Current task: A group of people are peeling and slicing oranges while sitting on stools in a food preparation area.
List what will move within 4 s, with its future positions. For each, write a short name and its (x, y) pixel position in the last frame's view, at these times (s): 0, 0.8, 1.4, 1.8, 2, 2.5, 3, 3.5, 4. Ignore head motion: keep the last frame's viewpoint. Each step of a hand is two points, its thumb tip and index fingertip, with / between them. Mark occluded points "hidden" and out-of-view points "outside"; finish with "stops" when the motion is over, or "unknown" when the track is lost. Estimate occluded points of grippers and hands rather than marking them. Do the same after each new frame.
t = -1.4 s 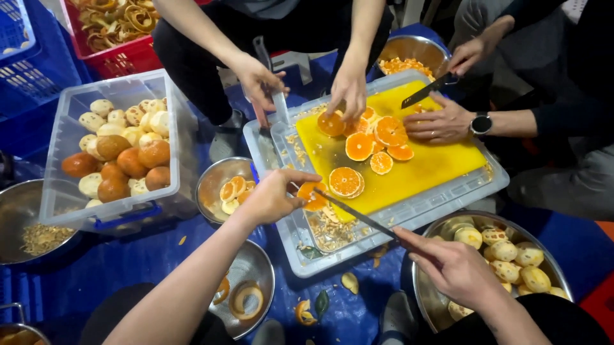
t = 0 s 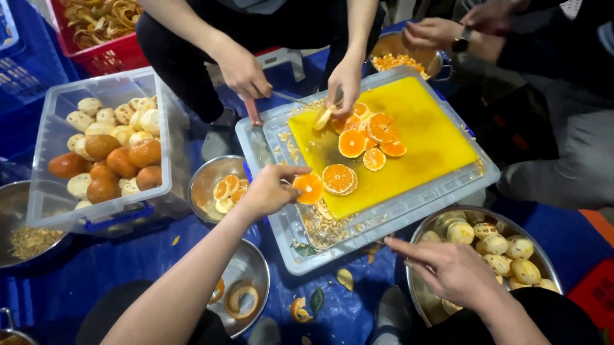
knife with red handle and dark blade: (369, 235) (402, 243) (395, 221) (351, 215) (359, 221) (400, 212) (393, 216) (405, 221) (408, 212)
round orange slice: (338, 177) (348, 179) (310, 185) (300, 237) (300, 238) (289, 224) (218, 202) (234, 190) (234, 190)
left hand: (300, 190)/(313, 172) (345, 195)/(352, 165) (300, 182)/(299, 177) (299, 212)/(295, 207) (298, 236)/(303, 213) (282, 219)/(280, 215) (212, 204)/(204, 200) (216, 189)/(215, 181) (348, 186)/(337, 172)
right hand: (409, 263)/(387, 237) (442, 272)/(417, 247) (428, 253)/(412, 221) (387, 250)/(370, 222) (391, 252)/(373, 223) (430, 249)/(415, 214) (426, 252)/(413, 217) (431, 256)/(419, 222) (439, 249)/(428, 217)

